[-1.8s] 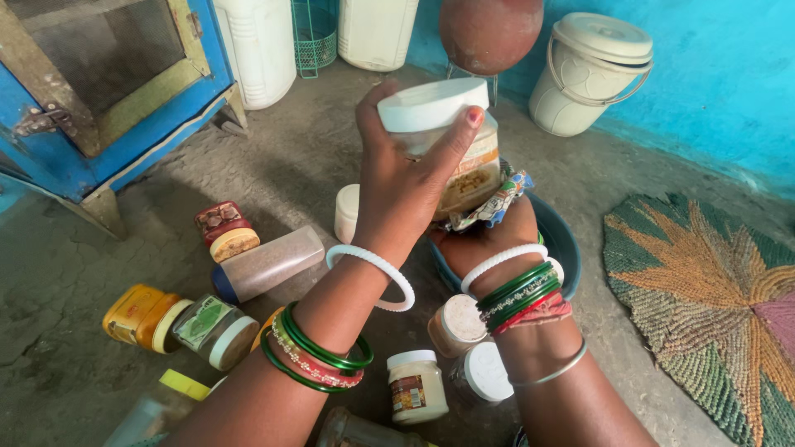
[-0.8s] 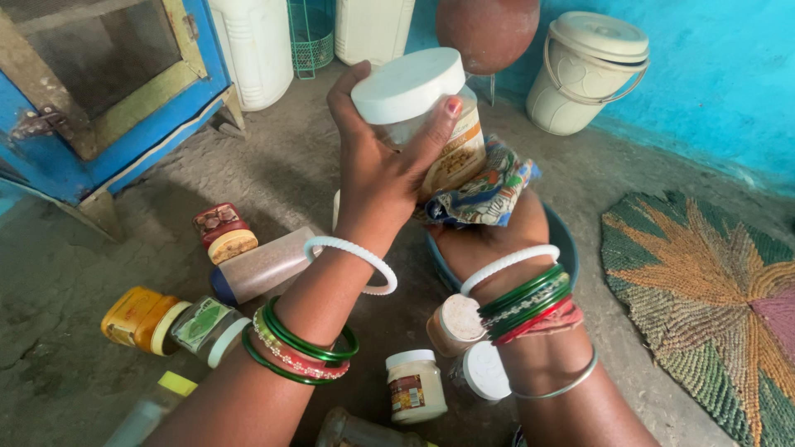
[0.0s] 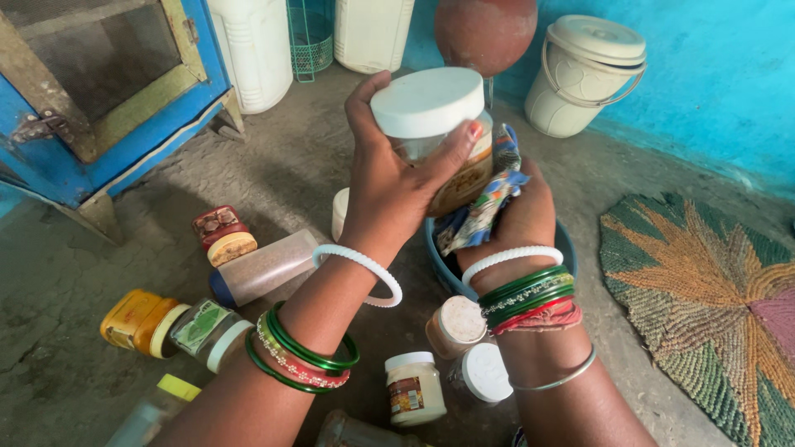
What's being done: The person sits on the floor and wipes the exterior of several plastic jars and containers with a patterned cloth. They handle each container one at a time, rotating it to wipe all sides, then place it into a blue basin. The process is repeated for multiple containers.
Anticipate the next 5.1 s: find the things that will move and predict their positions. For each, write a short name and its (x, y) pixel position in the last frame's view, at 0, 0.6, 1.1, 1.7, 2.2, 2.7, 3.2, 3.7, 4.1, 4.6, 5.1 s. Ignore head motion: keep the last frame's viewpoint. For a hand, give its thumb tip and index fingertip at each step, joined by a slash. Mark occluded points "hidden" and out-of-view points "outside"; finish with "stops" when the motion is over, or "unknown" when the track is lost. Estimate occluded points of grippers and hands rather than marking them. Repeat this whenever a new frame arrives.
clear jar with white lid and orange label: (441, 139) (429, 185) (463, 184) (459, 206) (464, 205) (471, 204) (459, 181) (448, 182) (461, 199) (441, 171) (461, 190)
blue patterned cloth: (489, 199) (454, 137) (490, 153) (480, 153) (445, 147) (500, 182) (514, 162) (507, 162) (520, 183) (498, 164) (523, 178)
left hand: (471, 139)/(393, 78) (439, 190)/(425, 126) (469, 226)/(467, 130) (441, 210)/(469, 125) (441, 203)/(403, 68) (485, 242)/(480, 86) (492, 206)/(426, 63) (481, 183)/(424, 76) (484, 166)/(440, 117) (489, 166)/(414, 127) (474, 134)/(480, 163)
right hand: (508, 147)/(475, 129) (438, 137)/(446, 107) (496, 123)/(493, 112) (464, 139)/(472, 114) (430, 178)/(435, 114) (473, 148)/(461, 126) (546, 100)/(513, 100) (536, 115)/(523, 96) (525, 138)/(508, 120) (517, 124)/(520, 112) (534, 121)/(507, 109)

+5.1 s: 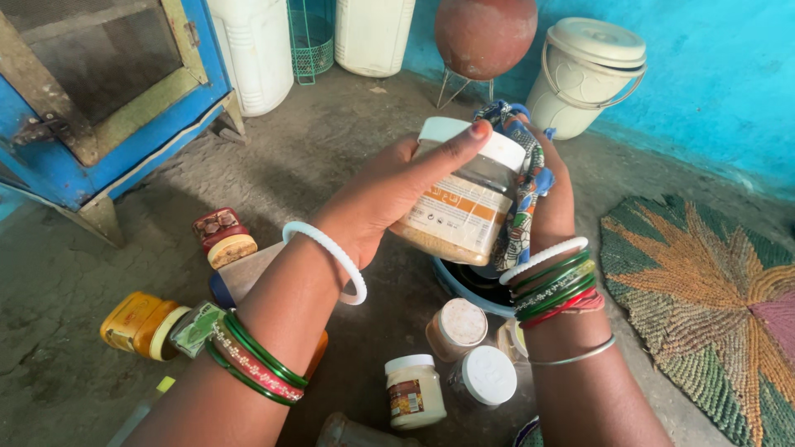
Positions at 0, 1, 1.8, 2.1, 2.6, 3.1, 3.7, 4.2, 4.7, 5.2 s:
clear jar with white lid and orange label: (462, 192) (386, 118) (410, 128) (412, 129) (419, 143) (436, 157) (448, 159) (462, 160) (473, 163) (476, 172)
blue patterned cloth: (524, 180) (443, 198) (348, 288) stops
left hand: (475, 136)/(481, 165) (423, 98)/(332, 57) (424, 88)/(367, 73) (430, 95)/(366, 70) (439, 114)/(385, 88) (452, 139)/(384, 108) (475, 159)/(412, 129) (491, 179)/(428, 134) (497, 195)/(441, 141) (500, 202)/(444, 148)
right hand: (536, 122)/(509, 110) (458, 163)/(411, 158) (402, 199)/(408, 165) (395, 207)/(402, 160) (442, 198)/(428, 151) (450, 190)/(449, 159) (464, 198)/(478, 136) (468, 198)/(492, 137) (472, 201)/(499, 142) (472, 208)/(499, 150)

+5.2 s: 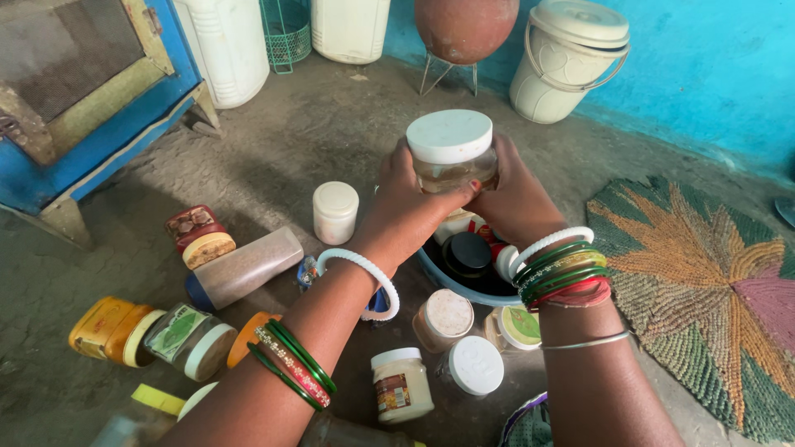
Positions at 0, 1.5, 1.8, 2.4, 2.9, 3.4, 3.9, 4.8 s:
clear jar with white lid and orange label: (451, 156) (453, 184) (454, 188) (455, 192) (454, 197) (455, 206) (455, 213) (456, 222)
left hand: (475, 187)/(418, 132) (471, 210)/(434, 166) (470, 215)/(431, 172) (472, 221)/(446, 184) (474, 222)/(452, 185) (466, 234)/(445, 197) (467, 240)/(442, 200) (467, 250)/(453, 209)
right hand: (448, 194)/(474, 133) (454, 216)/(477, 162) (453, 220)/(478, 167) (455, 223)/(483, 171) (446, 225)/(481, 180) (450, 231)/(483, 185) (450, 241)/(480, 196) (446, 251)/(480, 211)

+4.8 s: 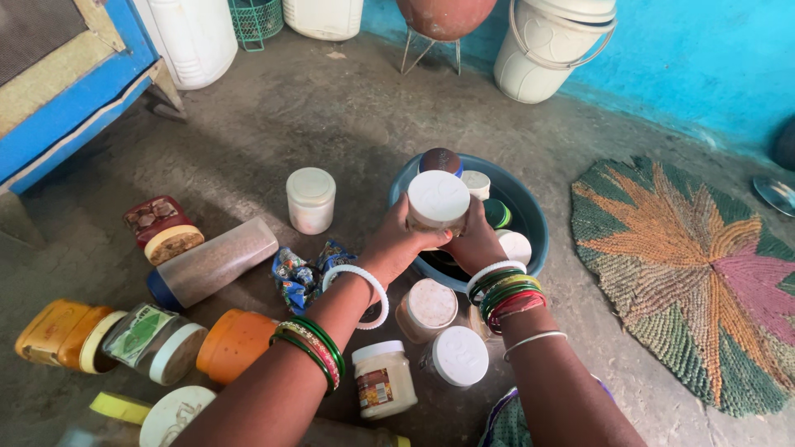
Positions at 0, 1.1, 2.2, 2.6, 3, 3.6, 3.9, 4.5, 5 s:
left hand: (450, 235)/(434, 193) (447, 239)/(430, 197) (447, 239)/(430, 200) (449, 239)/(438, 203) (451, 241)/(441, 201) (451, 244)/(443, 202) (453, 243)/(444, 206) (456, 240)/(426, 195) (451, 241)/(413, 194)
right hand: (428, 236)/(462, 193) (427, 243)/(463, 201) (430, 246)/(463, 210) (429, 248)/(465, 211) (428, 249)/(468, 207) (427, 254)/(470, 205) (430, 256)/(474, 211) (423, 257)/(435, 216) (419, 256)/(471, 209)

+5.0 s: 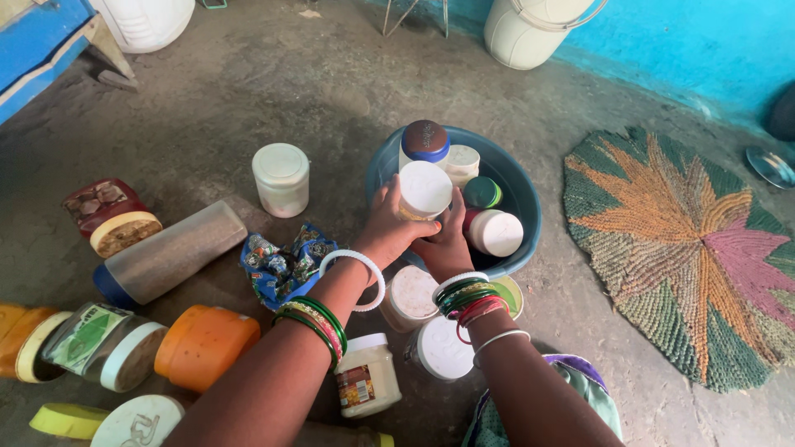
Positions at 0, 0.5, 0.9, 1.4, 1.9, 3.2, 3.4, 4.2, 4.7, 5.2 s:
clear jar with white lid and orange label: (422, 196) (414, 194) (409, 194) (405, 193) (403, 191) (400, 187) (400, 188) (402, 189) (401, 189) (395, 194)
left hand: (437, 225)/(396, 173) (434, 226)/(384, 175) (428, 228)/(379, 181) (424, 227)/(379, 181) (425, 228)/(379, 184) (423, 232)/(379, 186) (423, 230)/(379, 185) (421, 232)/(383, 186) (408, 240)/(380, 201) (376, 247)/(342, 217)
right hand: (403, 240)/(458, 188) (400, 240)/(449, 187) (398, 246)/(442, 188) (401, 249)/(434, 188) (396, 249)/(431, 189) (387, 254)/(417, 194) (388, 256)/(415, 195) (387, 257)/(411, 204) (370, 259)/(386, 211) (325, 274)/(337, 224)

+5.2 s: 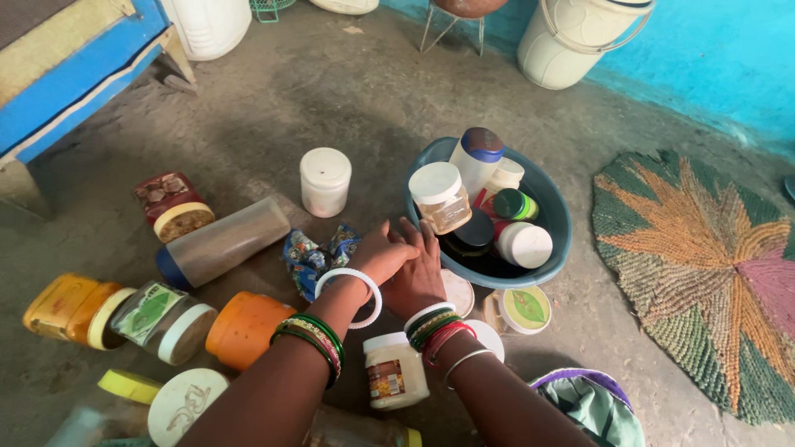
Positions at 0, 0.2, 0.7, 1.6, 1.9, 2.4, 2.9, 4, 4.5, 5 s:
blue patterned cloth: (317, 258) (317, 258) (317, 258) (335, 274) (336, 280) (367, 263) (366, 241) (388, 235) (400, 246) (388, 246)
left hand: (416, 250)/(384, 220) (402, 254)/(377, 230) (371, 253)/(357, 232) (361, 263)/(347, 247) (364, 265)/(348, 251) (374, 257)/(345, 254) (367, 227)/(363, 220) (397, 271)/(358, 222) (440, 384)/(396, 321) (430, 371)/(383, 323)
right hand: (368, 271)/(382, 226) (368, 275)/(380, 231) (362, 301)/(372, 252) (362, 318)/(356, 298) (372, 312)/(372, 309) (391, 262)/(386, 244) (397, 227)/(381, 231) (397, 224)/(384, 229) (419, 227)/(414, 221) (406, 235)/(398, 227)

